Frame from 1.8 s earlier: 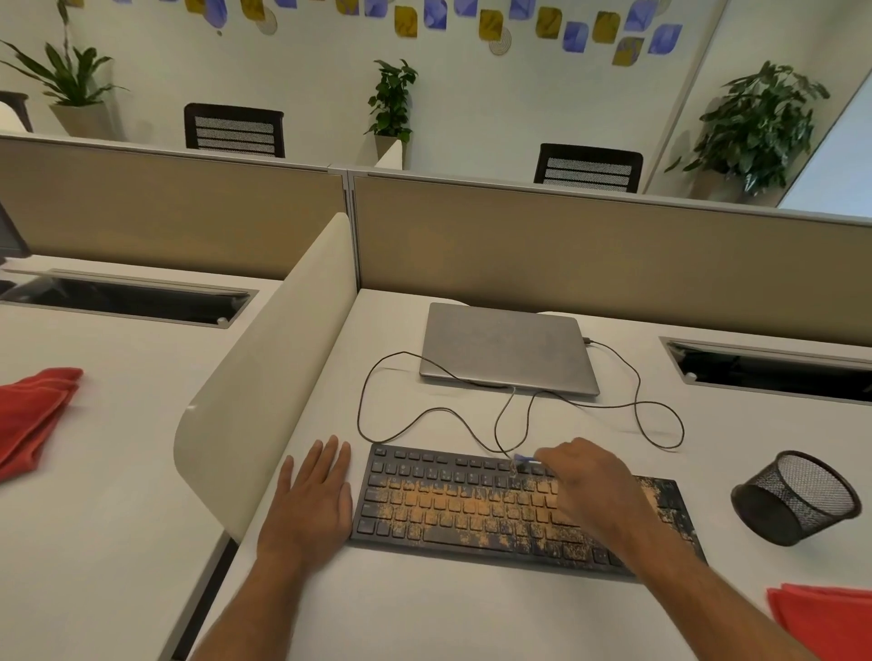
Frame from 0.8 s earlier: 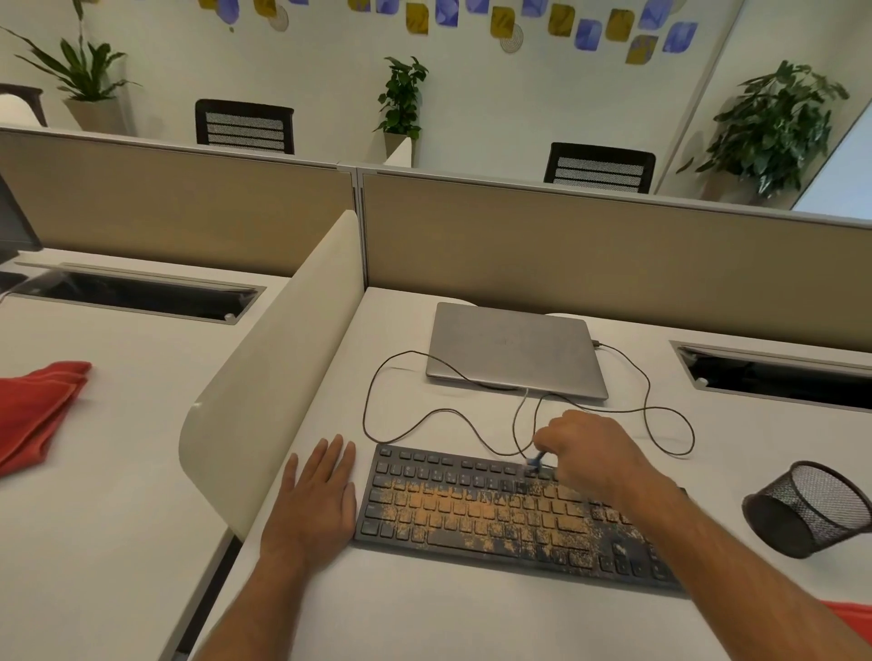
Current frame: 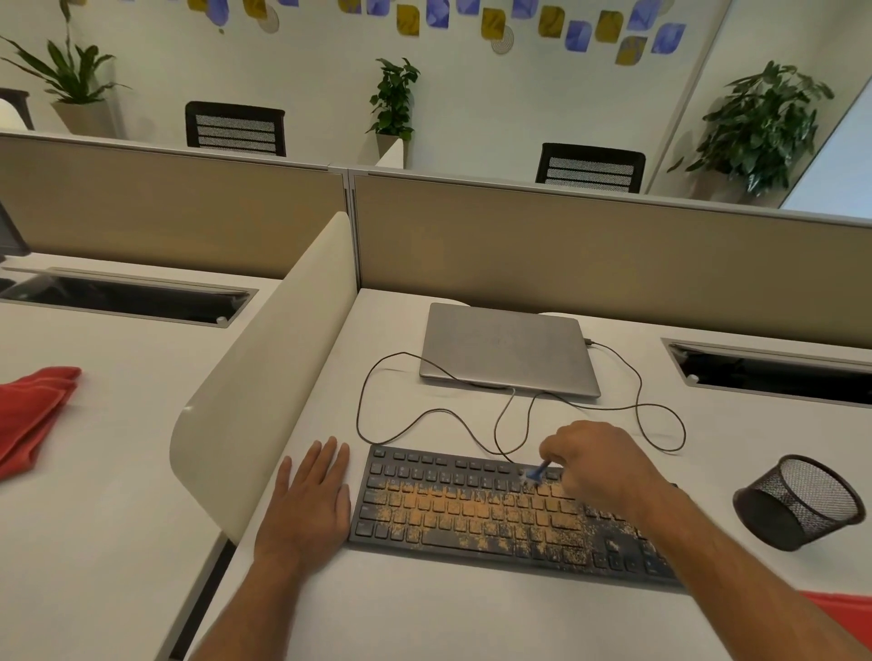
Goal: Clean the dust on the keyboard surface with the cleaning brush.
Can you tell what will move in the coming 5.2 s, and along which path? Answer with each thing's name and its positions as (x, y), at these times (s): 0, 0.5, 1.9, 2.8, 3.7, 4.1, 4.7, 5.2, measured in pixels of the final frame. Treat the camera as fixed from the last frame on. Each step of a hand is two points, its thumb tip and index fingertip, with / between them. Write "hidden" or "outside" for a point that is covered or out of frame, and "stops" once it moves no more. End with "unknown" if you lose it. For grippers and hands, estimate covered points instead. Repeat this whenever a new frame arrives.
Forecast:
small blue cleaning brush: (541, 470) (538, 461) (557, 473) (557, 476) (557, 480) (550, 473) stops
right hand: (558, 456)/(536, 450) (562, 461)/(545, 454) (582, 477)/(567, 476) (585, 497)/(566, 481) (584, 495)/(561, 477) (584, 507)/(563, 485) (578, 499)/(553, 478) (567, 471)/(556, 475)

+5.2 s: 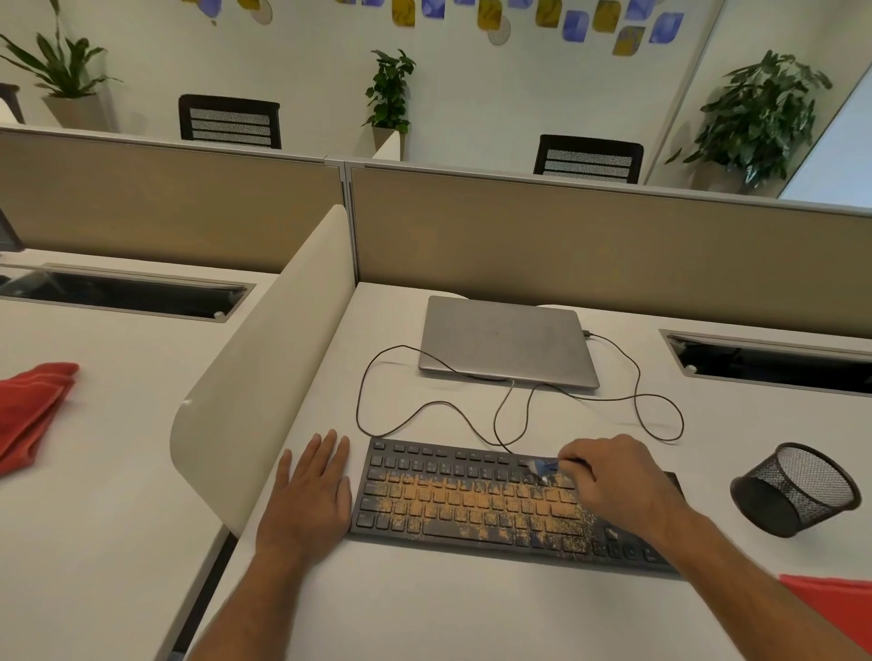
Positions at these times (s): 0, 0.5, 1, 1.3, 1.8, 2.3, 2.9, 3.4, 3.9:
small blue cleaning brush: (549, 466) (549, 470) (537, 472) (540, 462) (529, 463) (531, 470) (572, 472) (571, 459) (547, 457)
right hand: (566, 461)/(555, 464) (565, 459)/(559, 473) (558, 460)/(552, 481) (560, 447)/(546, 459) (554, 455)/(542, 460) (552, 459)/(540, 471) (609, 487)/(579, 480) (597, 461)/(583, 465) (577, 464)/(557, 463)

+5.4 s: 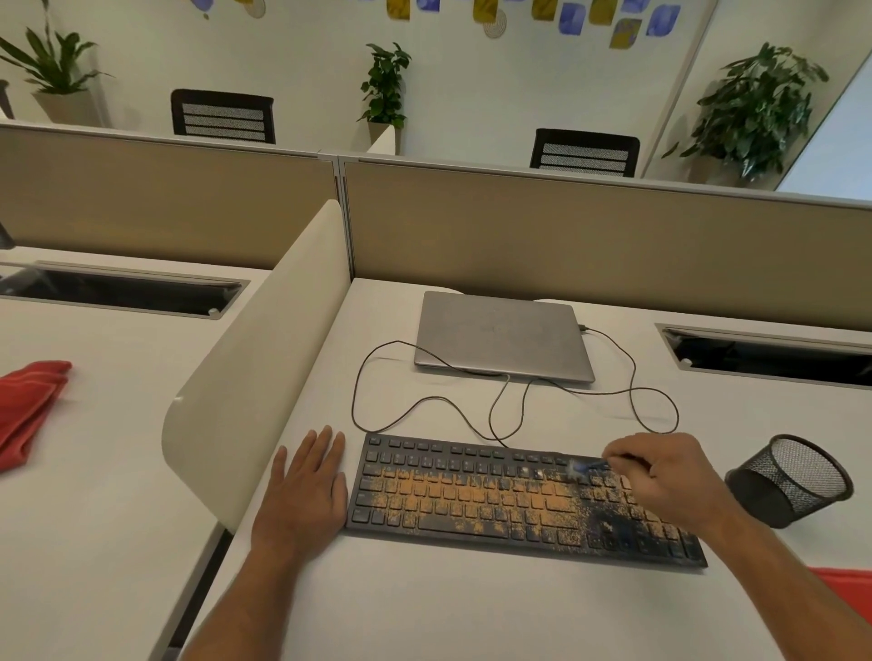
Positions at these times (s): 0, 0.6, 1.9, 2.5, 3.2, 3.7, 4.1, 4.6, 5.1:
small blue cleaning brush: (591, 465) (572, 458) (565, 474) (545, 468) (421, 443) (411, 445) (389, 453) (392, 461) (390, 479)
right hand: (615, 462)/(602, 457) (598, 469)/(582, 463) (595, 472)/(575, 469) (564, 475)/(549, 471) (435, 442)/(422, 434) (425, 450)/(411, 450) (407, 450)/(392, 446) (406, 466)/(393, 468) (406, 467)/(392, 468)

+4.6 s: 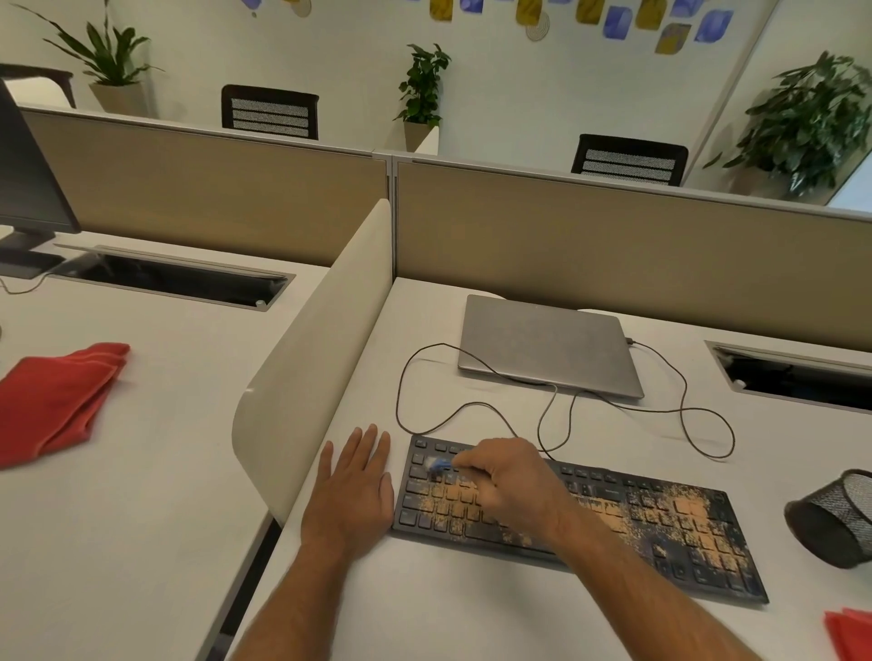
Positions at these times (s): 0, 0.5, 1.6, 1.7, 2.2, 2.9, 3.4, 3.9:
small blue cleaning brush: (446, 466) (443, 484) (459, 468) (458, 475) (456, 486) (471, 469) (472, 480) (471, 473)
right hand: (460, 473)/(446, 474) (459, 473)/(445, 473) (481, 473)/(464, 471) (479, 483)/(465, 485) (482, 478)/(465, 475) (492, 474)/(477, 473) (493, 488)/(477, 489) (496, 475)/(473, 477)

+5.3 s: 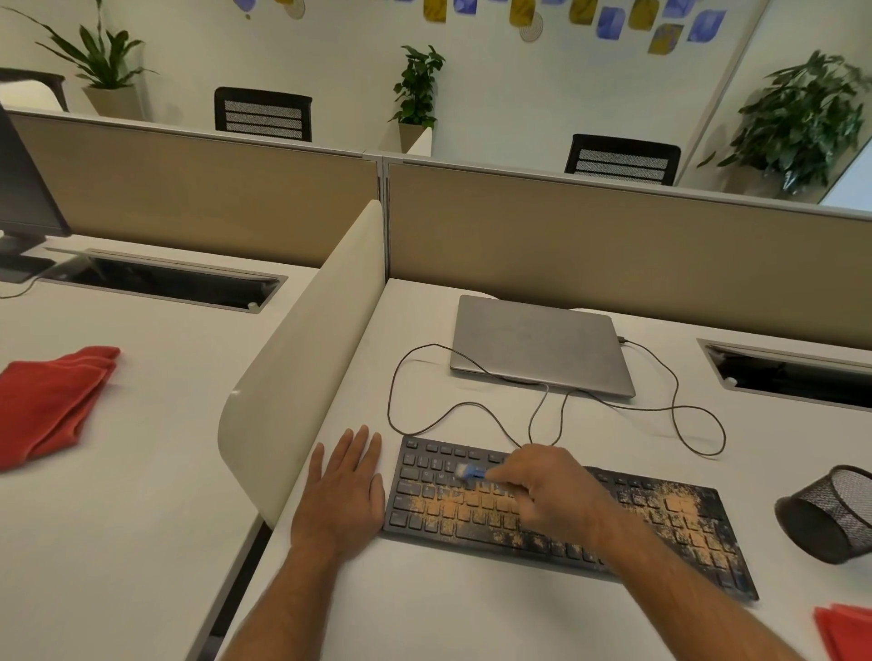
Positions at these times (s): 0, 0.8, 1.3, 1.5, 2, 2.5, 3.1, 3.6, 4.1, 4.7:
small blue cleaning brush: (477, 473) (484, 478) (476, 490) (488, 469) (499, 479) (493, 499) (490, 475) (514, 479) (512, 497) (513, 488)
right hand: (500, 484)/(484, 482) (509, 490)/(493, 478) (513, 496)/(495, 490) (524, 484)/(505, 474) (528, 489)/(506, 481) (531, 501)/(507, 492) (526, 488)/(504, 477) (546, 492)/(522, 481) (549, 498)/(527, 489) (548, 495)/(527, 487)

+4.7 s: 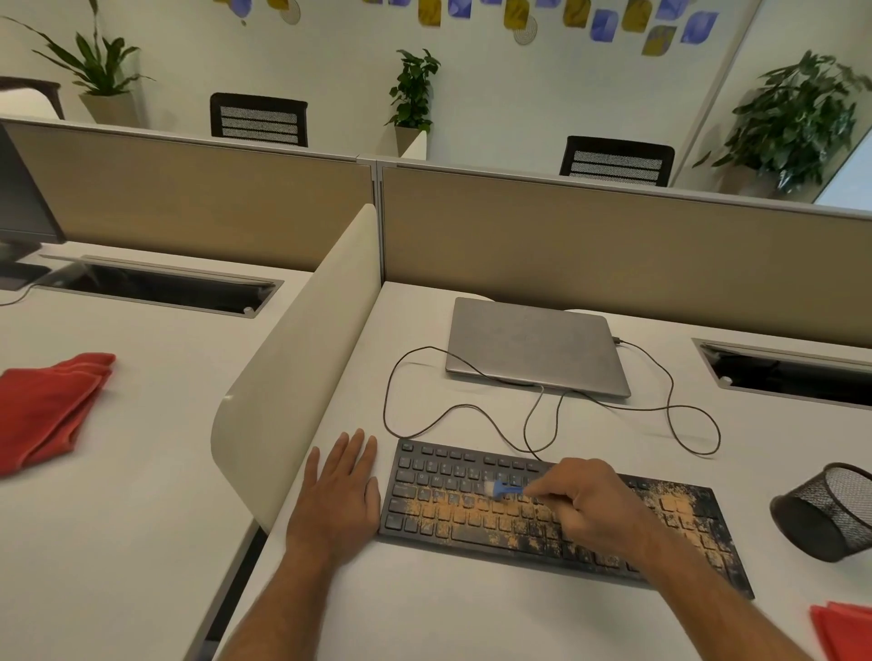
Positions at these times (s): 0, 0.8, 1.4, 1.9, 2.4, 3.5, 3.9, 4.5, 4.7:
small blue cleaning brush: (508, 489) (514, 485) (521, 515) (524, 486) (520, 481) (511, 489) (509, 494) (488, 475) (492, 490)
right hand: (542, 496)/(521, 488) (558, 495)/(524, 478) (570, 513)/(546, 509) (559, 494)/(544, 481) (539, 490)/(529, 481) (517, 495)/(502, 486) (519, 493)/(504, 487) (501, 488)/(484, 470) (497, 489)/(483, 482)

